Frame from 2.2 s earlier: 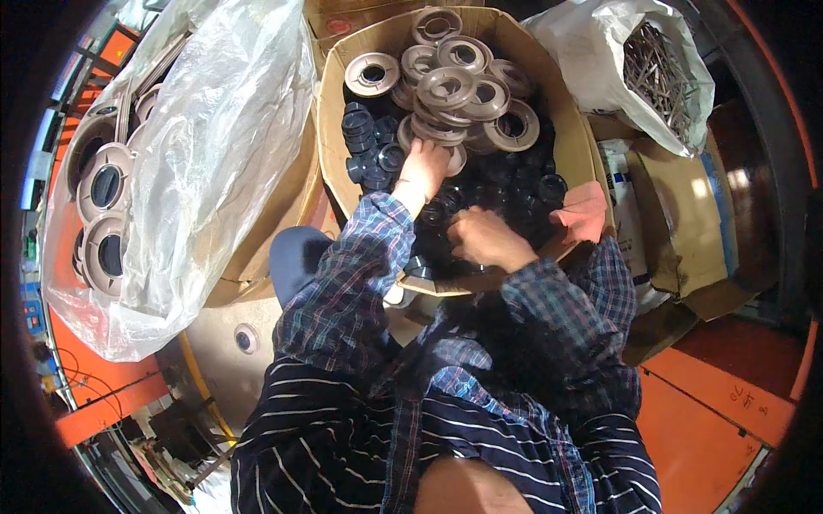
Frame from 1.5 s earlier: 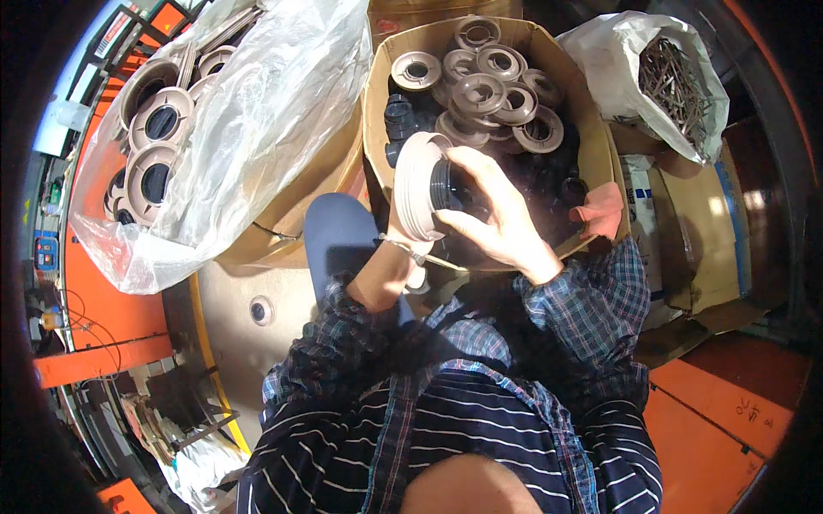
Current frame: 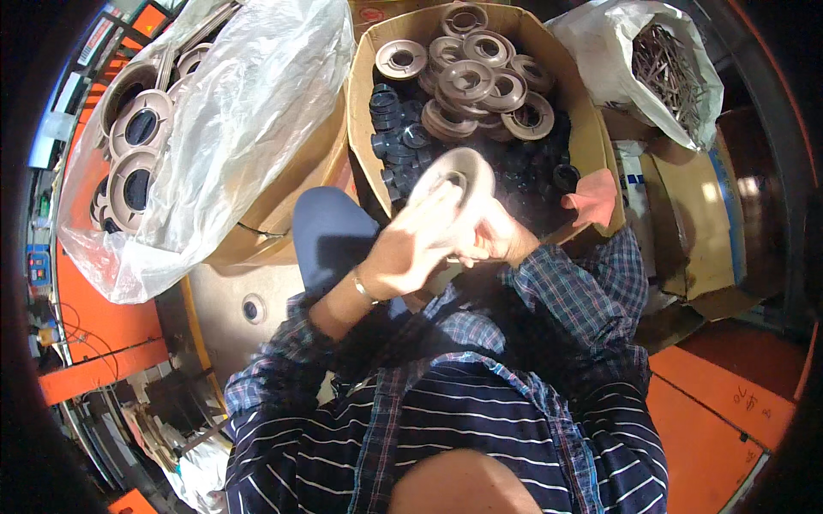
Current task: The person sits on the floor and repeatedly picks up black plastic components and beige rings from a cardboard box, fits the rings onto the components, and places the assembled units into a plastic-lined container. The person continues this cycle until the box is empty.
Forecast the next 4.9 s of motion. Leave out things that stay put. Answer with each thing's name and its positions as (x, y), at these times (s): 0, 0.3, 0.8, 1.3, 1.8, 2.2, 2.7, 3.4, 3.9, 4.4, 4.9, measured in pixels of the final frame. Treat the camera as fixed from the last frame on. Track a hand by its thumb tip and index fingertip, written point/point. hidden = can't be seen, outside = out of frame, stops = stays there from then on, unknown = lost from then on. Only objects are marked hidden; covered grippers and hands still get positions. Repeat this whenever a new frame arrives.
beige plastic ring: (453, 193) (89, 113) (143, 128) stops
beige plastic ring: (465, 81) (465, 81) (468, 80) (471, 180) (461, 184) (478, 167) (481, 176) (459, 207) (334, 140) (196, 84) (196, 84)
beige plastic ring: hidden hidden hidden hidden hidden hidden hidden (497, 186) (497, 186) (501, 192) (448, 174)
black plastic cap: (453, 186) (326, 151) (142, 128) stops
black plastic cap: hidden hidden hidden hidden (497, 171) hidden hidden (462, 201) (323, 131) (196, 86) (196, 86)
left hand: (440, 241)/(452, 208) (109, 120)/(86, 111) (472, 117)/(475, 80) (480, 200)/(477, 183) (456, 181)/(467, 151) (481, 210)/(472, 164) (477, 218)/(475, 176) (431, 256)/(452, 228) unknown
right hand: (473, 168)/(440, 204) (487, 183)/(508, 183) (526, 176)/(533, 174) (522, 167)/(530, 169) (489, 201)/(503, 145) (499, 165)/(485, 157) (493, 174)/(480, 172) (493, 179)/(445, 200) (542, 185)/(550, 171) (531, 177)/(543, 169) (465, 189)/(477, 174)

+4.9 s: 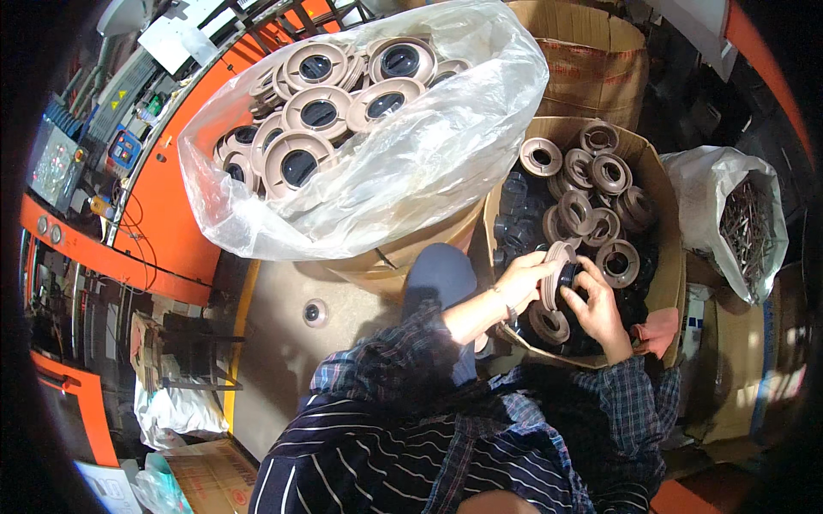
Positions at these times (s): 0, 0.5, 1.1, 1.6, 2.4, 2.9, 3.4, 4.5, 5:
beige plastic ring: (556, 275) (551, 273) (545, 291) (558, 285) (523, 238) (315, 66) stops
beige plastic ring: (549, 323) (549, 323) (549, 323) (549, 323) (549, 323) (549, 323) (560, 317) (543, 297) (535, 285)
black plastic cap: (568, 275) (563, 283) (559, 296) (566, 294) (423, 150) (315, 66) stops
left hand: (556, 259)/(565, 256) (555, 293)/(560, 270) (553, 285)/(563, 274) (561, 309)/(561, 279) (518, 291)/(517, 252) (523, 209)/(523, 171) (555, 322)/(563, 318) (547, 295)/(553, 277) (541, 299)/(546, 282)
right hand: (564, 292)/(577, 283) (558, 302)/(583, 263) (553, 318)/(572, 277) (583, 281)/(570, 285) (587, 279)/(561, 318) (600, 316)/(600, 311) (598, 305)/(600, 306) (547, 311)/(566, 276) (549, 311)/(570, 271)

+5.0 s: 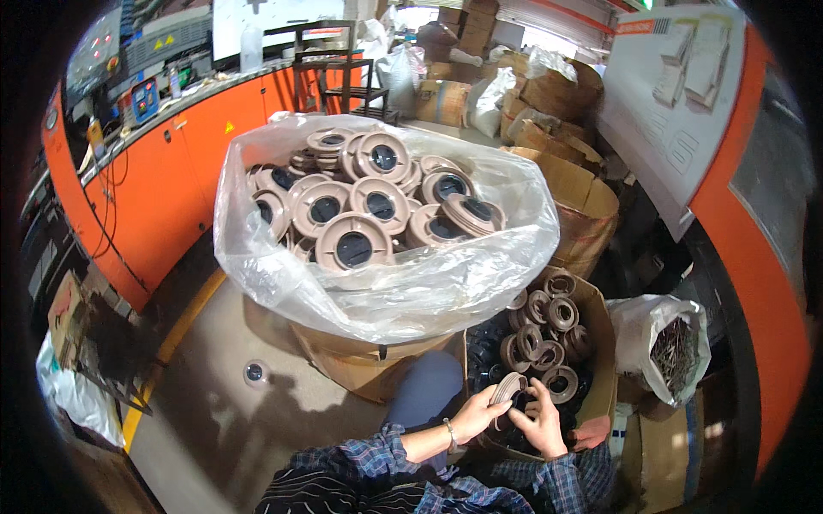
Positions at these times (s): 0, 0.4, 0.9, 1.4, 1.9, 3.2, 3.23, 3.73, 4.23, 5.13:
beige plastic ring: (507, 392) (514, 391) (518, 388) (511, 388) (462, 287) (337, 197) stops
beige plastic ring: (536, 342) (536, 342) (536, 342) (536, 342) (536, 342) (536, 342) (536, 342) (520, 350) (521, 363) (523, 402)
black plastic cap: (521, 400) (525, 398) (531, 395) (523, 396) (469, 273) (336, 197) stops
left hand: (510, 403)/(512, 391) (517, 417)/(516, 386) (515, 410)/(514, 380) (509, 409)/(510, 381) (447, 344)/(450, 307) (504, 341)/(516, 319) (512, 364)/(525, 343) (508, 365)/(512, 358) (519, 381)/(527, 368) (524, 422)/(528, 399)
right hand: (514, 412)/(532, 384) (541, 385)/(522, 386) (519, 405)/(531, 380) (511, 411)/(535, 381) (522, 400)/(514, 412) (529, 411)/(537, 412) (525, 410)/(534, 409) (514, 407)/(515, 404) (530, 399)/(533, 397) (531, 415)/(539, 404)

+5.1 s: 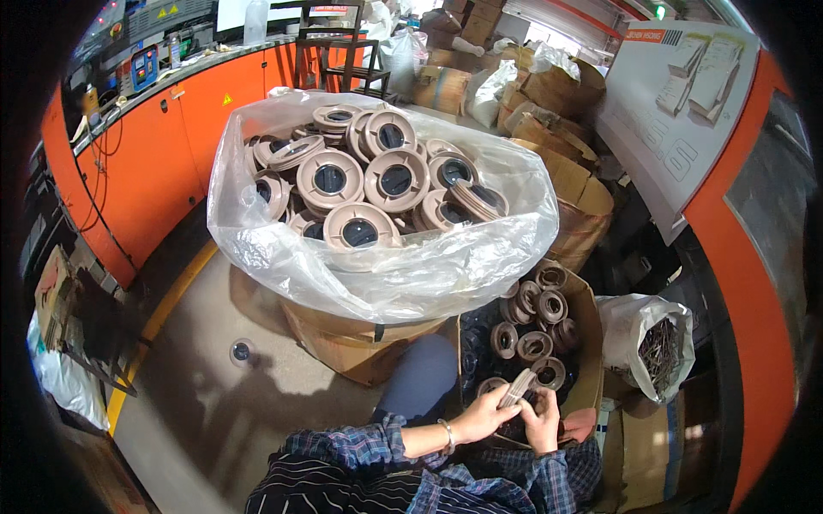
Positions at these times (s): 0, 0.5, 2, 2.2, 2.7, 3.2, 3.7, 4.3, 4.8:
beige plastic ring: (517, 389) (502, 396) (530, 406) (529, 410) (532, 389) (501, 373) (507, 356) (360, 174) (360, 174)
black plastic cap: (530, 397) (516, 406) (532, 400) (530, 405) (534, 384) (513, 384) (510, 355) (360, 173) (360, 173)
left hand: (516, 409)/(521, 387) (507, 397)/(511, 388) (507, 438)/(533, 418) (503, 437)/(528, 415) (517, 424)/(533, 393) (495, 396)/(502, 375) (481, 398)/(506, 375) (506, 321)/(510, 307) (495, 397)/(491, 392)
right hand: (522, 403)/(530, 392) (501, 413)/(521, 393) (550, 415)/(520, 399) (521, 426)/(518, 400) (544, 403)/(531, 383) (502, 395)/(526, 366) (523, 387)/(496, 393) (486, 409)/(497, 404) (476, 419)/(483, 408)

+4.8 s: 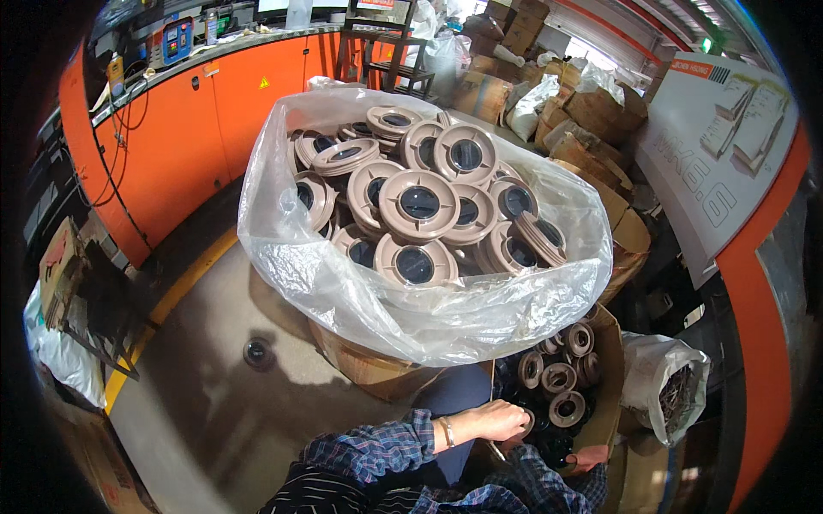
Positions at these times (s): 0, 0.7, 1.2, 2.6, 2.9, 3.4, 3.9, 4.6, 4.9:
beige plastic ring: (567, 409) (567, 409) (575, 408) (564, 420) (559, 418) (553, 413) (555, 417) (466, 159) (466, 159)
beige plastic ring: (522, 421) (522, 421) (522, 421) (522, 421) (522, 421) (522, 421) (522, 421) (522, 421) (482, 431)
black plastic cap: hidden hidden hidden (545, 421) (543, 421) (542, 419) (554, 423) (464, 157) (464, 157)
left hand: (521, 431)/(517, 425) (517, 426)/(514, 420) (544, 419)/(565, 410) (556, 422)/(557, 412) (556, 428)/(556, 414) (557, 428)/(559, 408) (555, 432)/(555, 413) (572, 334)/(584, 309) (491, 460)/(487, 443)
right hand: (491, 444)/(498, 434) (531, 461)/(538, 453) (532, 458)/(539, 449) (561, 431)/(576, 414) (551, 434)/(569, 416) (548, 436)/(574, 411) (551, 432)/(568, 413) (516, 445)/(523, 441) (502, 455)/(509, 439)

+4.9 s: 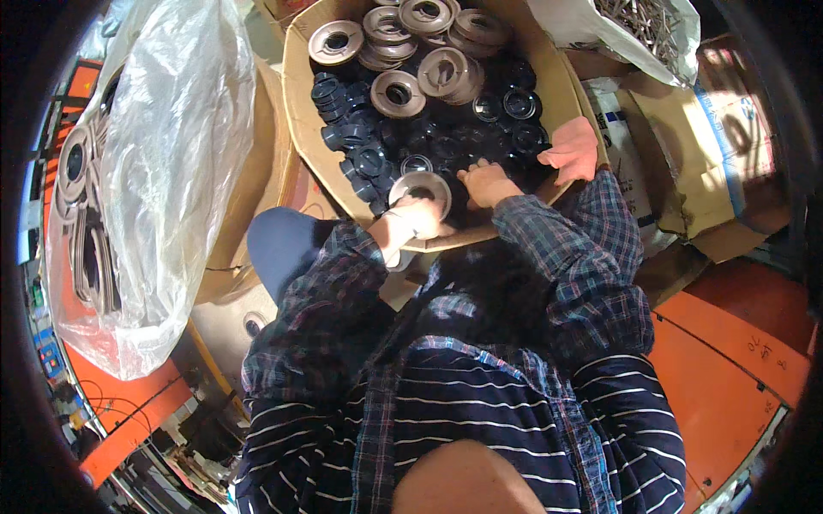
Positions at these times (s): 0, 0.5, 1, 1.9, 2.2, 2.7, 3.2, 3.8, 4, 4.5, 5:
beige plastic ring: (420, 199) (398, 159) (407, 182) (423, 157) (398, 164) (413, 162) (222, 122) (68, 225) stops
beige plastic ring: (397, 94) (397, 94) (397, 94) (397, 94) (397, 94) (397, 94) (397, 94) (397, 92) (397, 97) (403, 139) (417, 198)
black plastic cap: hidden (445, 147) (430, 175) (445, 164) (429, 162) (432, 163) hidden hidden hidden hidden hidden
left hand: (448, 230)/(433, 211) (396, 153)/(400, 140) (402, 185)/(405, 153) (440, 202)/(426, 169) (416, 187)/(408, 154) (426, 190)/(414, 155) (232, 244)/(204, 199) (412, 130)/(417, 96) (403, 123)/(409, 97) (408, 156)/(417, 133) (411, 200)/(419, 168)
right hand: (469, 203)/(464, 178) (452, 141)/(448, 128) (429, 202)/(431, 145) (441, 140)/(428, 152) (435, 182)/(439, 131) (440, 176)/(444, 127) (453, 148)/(461, 174) (462, 200)/(462, 177) (462, 190)/(459, 181) (464, 161)/(465, 158) (435, 193)/(431, 158)

